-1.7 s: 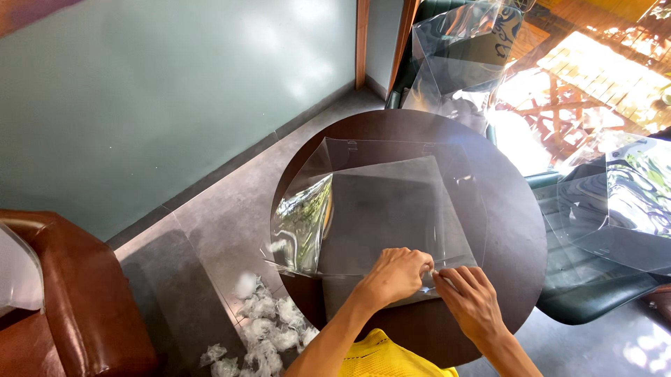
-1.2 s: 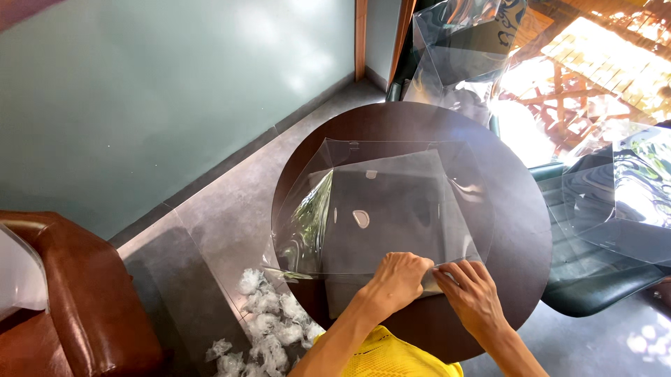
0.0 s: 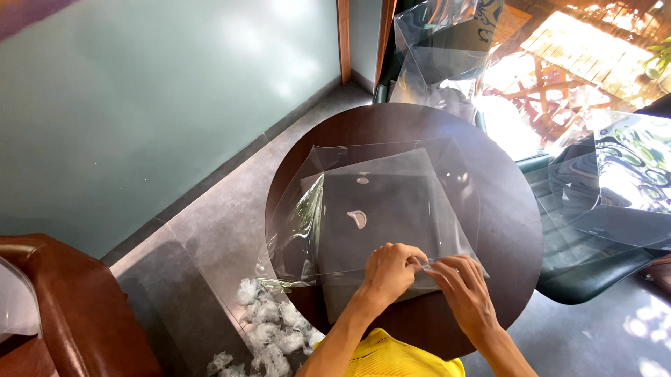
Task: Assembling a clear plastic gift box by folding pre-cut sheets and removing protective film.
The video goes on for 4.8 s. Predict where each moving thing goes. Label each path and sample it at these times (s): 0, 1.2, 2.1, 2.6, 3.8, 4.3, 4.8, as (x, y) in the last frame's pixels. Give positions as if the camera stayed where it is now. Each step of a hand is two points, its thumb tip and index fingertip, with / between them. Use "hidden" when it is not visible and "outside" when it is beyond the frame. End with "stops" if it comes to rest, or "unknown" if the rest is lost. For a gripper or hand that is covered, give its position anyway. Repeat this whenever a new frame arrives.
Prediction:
left hand: (412, 264)/(426, 261) (417, 264)/(431, 261) (419, 259)/(433, 258) (423, 260)/(428, 259) (428, 265)/(435, 259) (435, 269)/(437, 263) (440, 261)/(430, 271)
right hand: (431, 275)/(431, 265) (444, 273)/(436, 263) (434, 267)/(431, 262) (435, 265)/(431, 260) (447, 267)/(436, 268) (444, 274)/(461, 251) (449, 280)/(470, 252)

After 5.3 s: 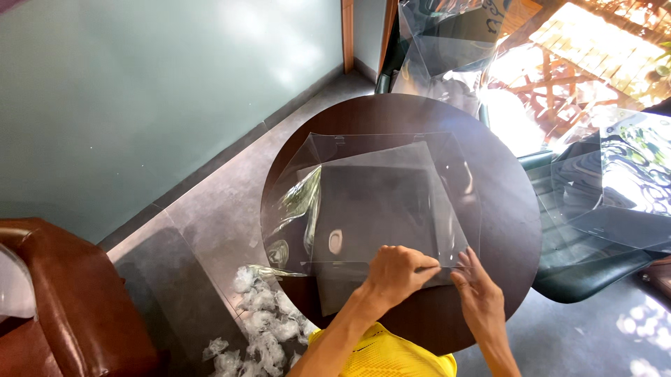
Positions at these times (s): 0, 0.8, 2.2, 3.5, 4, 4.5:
clear plastic gift box: (373, 204) (381, 196) (388, 190) (407, 200) stops
left hand: (438, 267)/(436, 268) (309, 211)/(298, 194) (366, 284)/(352, 283) (434, 300)/(427, 281) (420, 270)/(410, 289) (414, 276)/(422, 270)
right hand: (455, 274)/(468, 246) (493, 253)/(492, 238) (387, 229)/(392, 225) (432, 293)/(428, 292) (423, 305)/(419, 300) (435, 283)/(428, 283)

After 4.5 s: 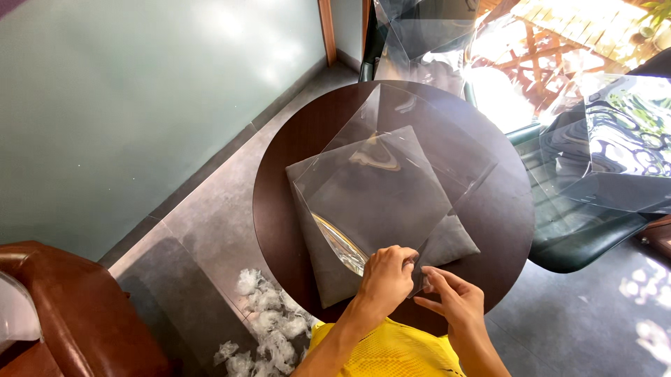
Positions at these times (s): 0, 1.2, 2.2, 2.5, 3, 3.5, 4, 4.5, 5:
left hand: (408, 263)/(415, 257) (397, 260)/(402, 260) (401, 262)/(405, 249) (398, 263)/(402, 248) (399, 258)/(403, 249) (399, 261)/(402, 249) (398, 260)/(401, 248) (393, 261)/(394, 246) (385, 262)/(386, 247)
right hand: (429, 268)/(423, 269) (414, 257)/(406, 262) (416, 256)/(409, 258) (413, 256)/(405, 259) (416, 261)/(407, 260) (413, 256)/(408, 259) (410, 257)/(404, 260) (404, 255)/(396, 258) (396, 256)/(385, 260)

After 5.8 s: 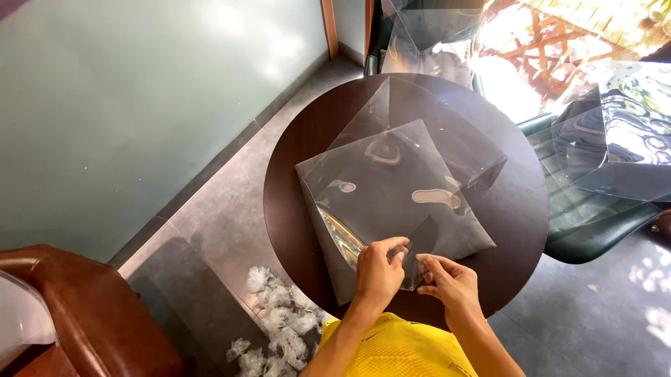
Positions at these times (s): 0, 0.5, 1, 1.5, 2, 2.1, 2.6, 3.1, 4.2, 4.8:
left hand: (402, 253)/(407, 242) (399, 257)/(409, 240) (395, 258)/(403, 240) (391, 256)/(401, 239) (402, 252)/(405, 247) (402, 251)/(405, 247) (400, 253)/(405, 248) (398, 255)/(400, 255) (409, 256)/(413, 246) (409, 254)/(407, 260)
right hand: (423, 255)/(415, 257) (419, 251)/(410, 253) (412, 251)/(402, 253) (406, 251)/(397, 255) (410, 252)/(408, 256) (411, 250)/(409, 255) (412, 253)/(408, 256) (409, 255)/(403, 256) (422, 253)/(417, 260) (415, 247)/(412, 253)

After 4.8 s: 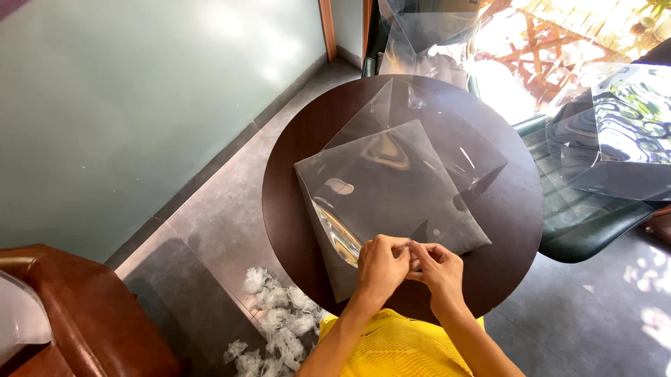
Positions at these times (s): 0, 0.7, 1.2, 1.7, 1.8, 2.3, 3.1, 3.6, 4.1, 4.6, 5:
clear plastic gift box: (399, 178) (400, 181) (399, 182) (400, 181) (399, 181) (400, 180) (429, 190) (393, 150) (385, 179) (382, 180) (384, 175)
left hand: (406, 250)/(404, 255) (404, 253)/(410, 246) (401, 248)/(403, 257) (402, 246)/(401, 256) (400, 247)/(403, 248) (405, 249)/(404, 241) (459, 170)/(481, 161) (319, 212)/(324, 198) (330, 250)/(333, 244) (327, 259)/(324, 239) (371, 264)/(333, 240)
right hand: (412, 243)/(410, 249) (418, 251)/(412, 250) (408, 246)/(405, 248) (408, 244)/(402, 243) (404, 242)/(402, 241) (405, 237)/(415, 237) (427, 243)/(408, 243) (482, 201)/(471, 198) (463, 190)/(462, 188) (421, 215)/(421, 190) (337, 268)/(323, 235)

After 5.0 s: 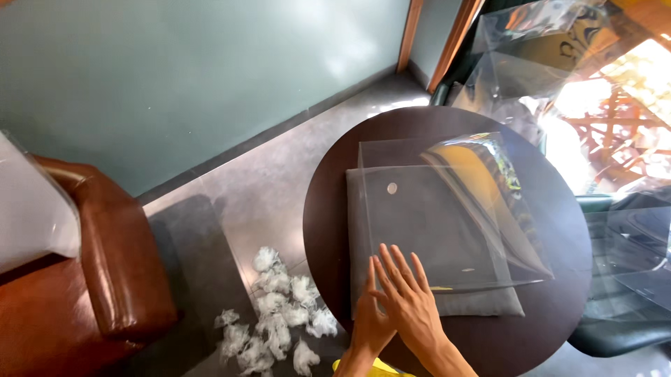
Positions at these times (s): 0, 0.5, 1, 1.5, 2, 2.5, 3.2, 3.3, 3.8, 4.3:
clear plastic gift box: (446, 215) (448, 213) (444, 210) (445, 211) (450, 209) (452, 208) (455, 210) (455, 208) (461, 206) (472, 203)
left hand: (404, 295)/(370, 259) (387, 290)/(370, 268) (379, 291)/(370, 268) (381, 289)/(370, 266) (381, 283)/(371, 272) (394, 283)/(354, 259) (394, 280)/(395, 256) (393, 280)/(395, 255) (392, 260)/(388, 230) (425, 259)/(394, 248)
right hand: (371, 290)/(371, 256) (387, 288)/(374, 262) (390, 287)/(385, 256) (413, 284)/(408, 253) (438, 283)/(438, 253) (481, 276)/(483, 254) (519, 275)/(527, 250) (525, 279)/(534, 250) (531, 283)/(532, 264) (572, 215)/(584, 195)

